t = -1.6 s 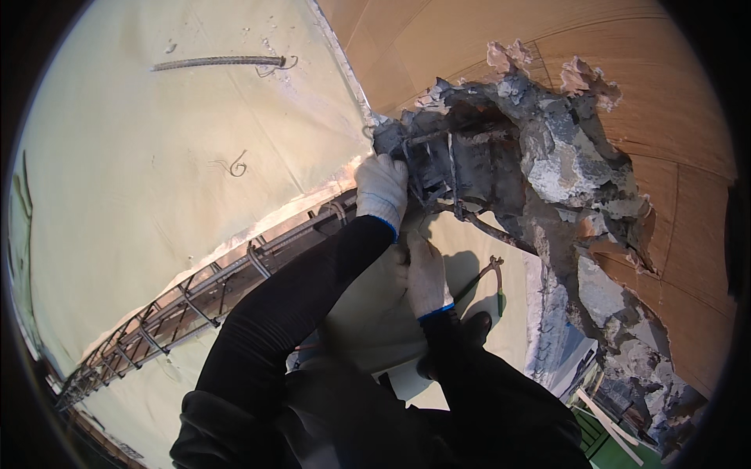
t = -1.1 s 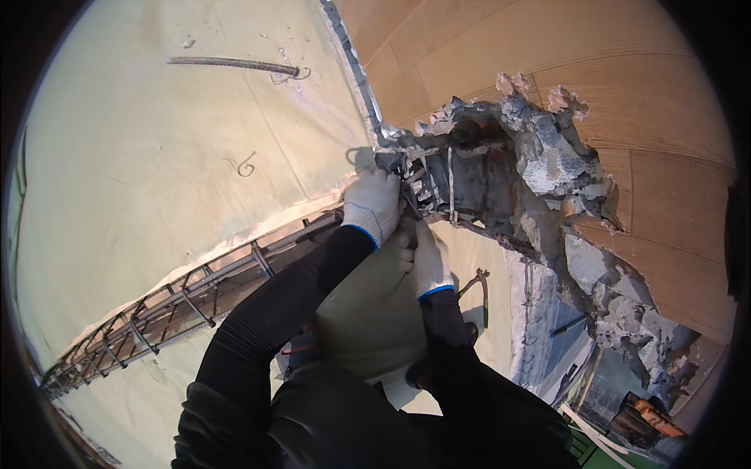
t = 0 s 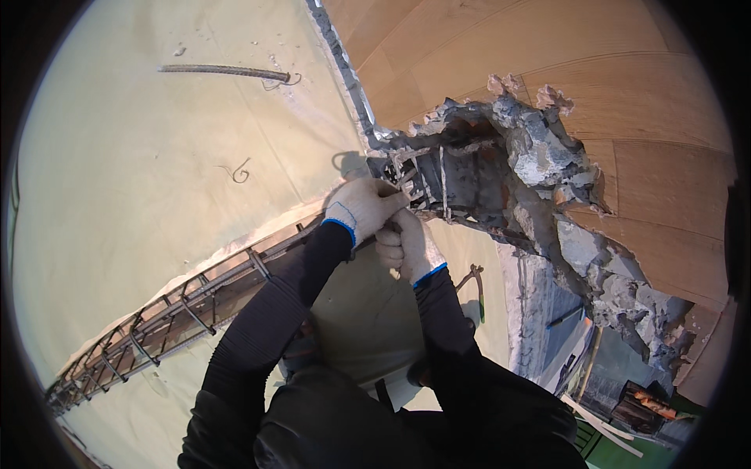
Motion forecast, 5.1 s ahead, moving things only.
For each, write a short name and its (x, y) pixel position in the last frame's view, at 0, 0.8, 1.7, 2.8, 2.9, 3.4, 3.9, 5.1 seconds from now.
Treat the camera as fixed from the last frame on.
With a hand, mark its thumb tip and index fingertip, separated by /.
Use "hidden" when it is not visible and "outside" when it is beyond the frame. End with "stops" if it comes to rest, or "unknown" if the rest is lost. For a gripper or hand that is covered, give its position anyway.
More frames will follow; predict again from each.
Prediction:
left hand: (400, 200)/(393, 200) (387, 195)/(377, 198) (385, 190)/(380, 194) (304, 239)/(289, 238) (302, 235)/(285, 242) (302, 238)/(288, 251) (316, 221)/(303, 218) (390, 196)/(402, 183)
right hand: (390, 206)/(391, 225) (399, 198)/(410, 180) (396, 202)/(407, 189) (395, 187)/(391, 204) (382, 187)/(377, 198) (386, 186)/(371, 194) (401, 222)/(385, 223) (398, 238)/(382, 234)

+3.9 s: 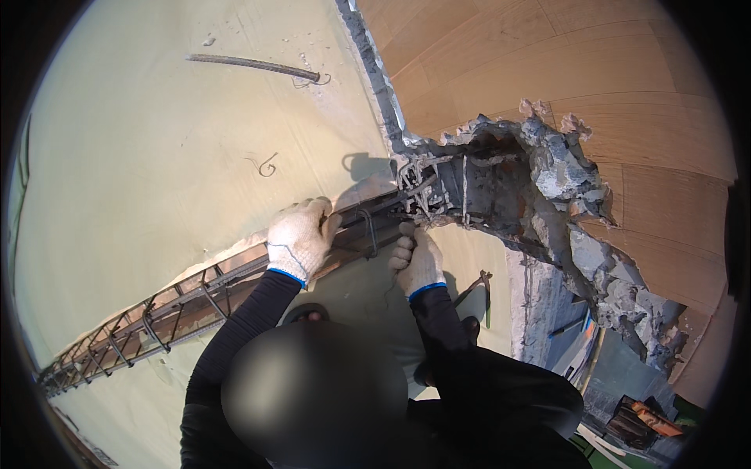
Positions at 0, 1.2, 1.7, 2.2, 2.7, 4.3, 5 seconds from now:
left hand: (338, 219)/(325, 215) (410, 200)/(421, 188) (429, 191)/(427, 189) (427, 215)/(417, 210) (420, 200)/(412, 199) (424, 180)/(416, 182) (412, 176)/(412, 173)
right hand: (417, 225)/(402, 225) (416, 241)/(400, 236) (416, 245)/(400, 249) (414, 219)/(408, 222) (412, 219)/(407, 222) (427, 219)/(416, 224) (430, 207)/(429, 200)

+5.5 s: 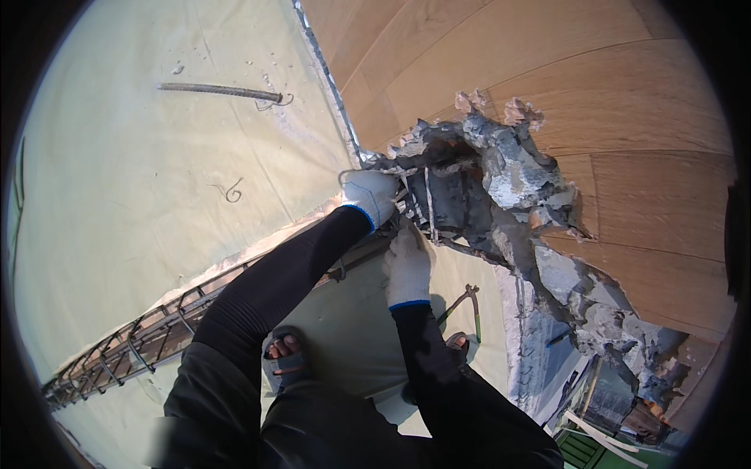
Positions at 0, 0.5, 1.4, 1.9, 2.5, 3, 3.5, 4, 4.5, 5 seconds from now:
thin tie wire: hidden hidden (423, 232) (422, 226) (429, 236) (445, 255) (433, 257) (421, 237) (424, 234) (412, 233)
left hand: (393, 193)/(388, 191) (403, 200)/(397, 194) (404, 211)/(399, 226) (406, 207)/(400, 226) (413, 202)/(416, 214) (413, 193)/(403, 210) (404, 203)/(402, 215) (390, 206)/(418, 206) (397, 202)/(422, 206) (387, 211)/(388, 196)
right hand: (402, 231)/(398, 219) (411, 230)/(404, 223) (425, 226)/(408, 226) (421, 231)/(410, 228) (395, 271)/(408, 237) (387, 299)/(389, 279) (398, 257)/(410, 235) (381, 205)/(404, 196) (400, 202)/(415, 192) (399, 199)/(406, 195)

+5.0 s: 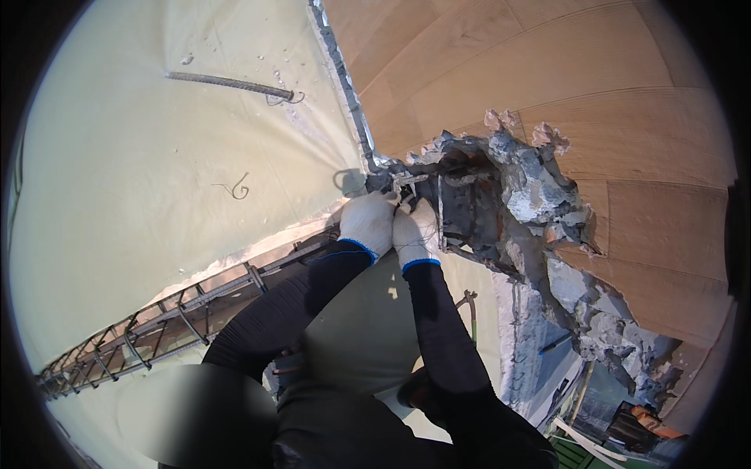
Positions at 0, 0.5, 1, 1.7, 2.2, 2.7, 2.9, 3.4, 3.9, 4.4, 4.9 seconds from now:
thin tie wire: (415, 238) (415, 232) (413, 238) (412, 228) (416, 229) (413, 220) (411, 208) (409, 208) (424, 209) (414, 210) (410, 248)
left hand: (393, 215)/(394, 200) (392, 200)/(393, 189) (395, 204)/(389, 202) (397, 197)/(392, 197) (399, 199)/(395, 199) (395, 199)/(387, 196) (395, 193)/(387, 194) (391, 197)/(390, 196) (407, 190)/(400, 191) (395, 197)/(388, 197) (396, 200)/(392, 198)
right hand: (405, 204)/(411, 200) (398, 211)/(410, 194) (392, 220)/(420, 192) (396, 215)/(408, 197) (404, 207)/(403, 200) (400, 206)/(400, 202) (402, 203)/(401, 191) (404, 203)/(400, 194) (417, 197)/(412, 191) (398, 204)/(402, 196) (418, 235)/(404, 228)

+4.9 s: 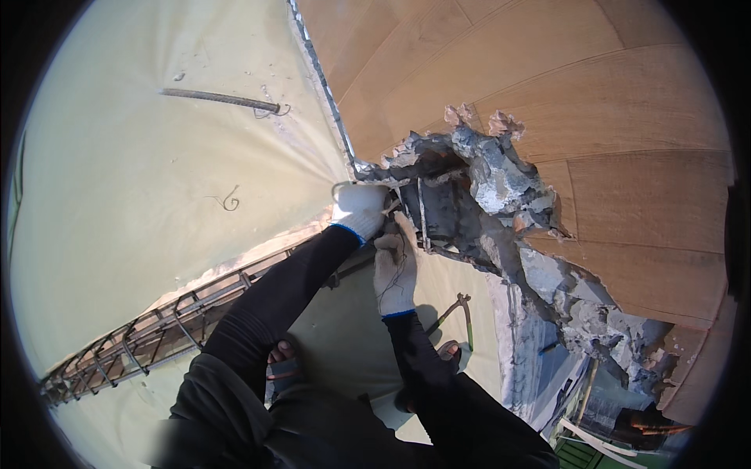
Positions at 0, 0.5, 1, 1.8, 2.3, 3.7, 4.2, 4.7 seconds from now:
thin tie wire: (397, 252) (413, 256) (403, 250) (397, 228) hidden hidden hidden hidden
left hand: (381, 206)/(378, 204) (377, 203)/(377, 199) (378, 205)/(378, 200) (382, 199)/(379, 198) (387, 206)/(380, 201) (374, 186)/(373, 189) (393, 196)/(389, 198) (389, 201)/(386, 202)
right hand: (403, 239)/(389, 232) (422, 257)/(419, 251) (405, 257)/(399, 251) (385, 227)/(378, 222) (385, 227)/(384, 215) (385, 221)/(386, 222) (375, 222)/(377, 214) (359, 232)/(363, 229)

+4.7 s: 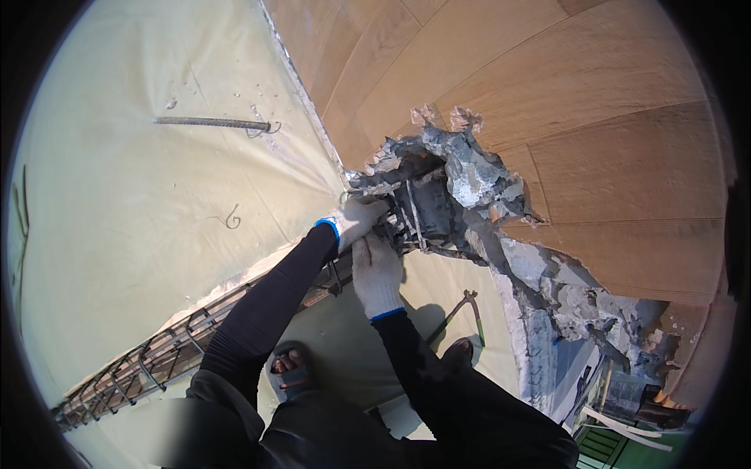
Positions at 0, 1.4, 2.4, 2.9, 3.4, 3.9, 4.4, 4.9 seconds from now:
green-handled pincers: (467, 310) (467, 310) (467, 310) (467, 310) (461, 310) (378, 316) (373, 324) (341, 269)
left hand: (386, 206)/(385, 207) (369, 196)/(359, 199) (403, 226)/(402, 223) (364, 255)/(361, 248) (314, 222)/(301, 209) (377, 217)/(366, 217) (399, 220)/(400, 217) (404, 245)/(402, 237)
right hand: (359, 238)/(363, 235) (391, 215)/(398, 210) (391, 217)/(379, 212) (404, 270)/(402, 266) (471, 314)/(476, 310) (371, 325)/(389, 315) (359, 336)/(368, 336) (375, 267)/(371, 248)

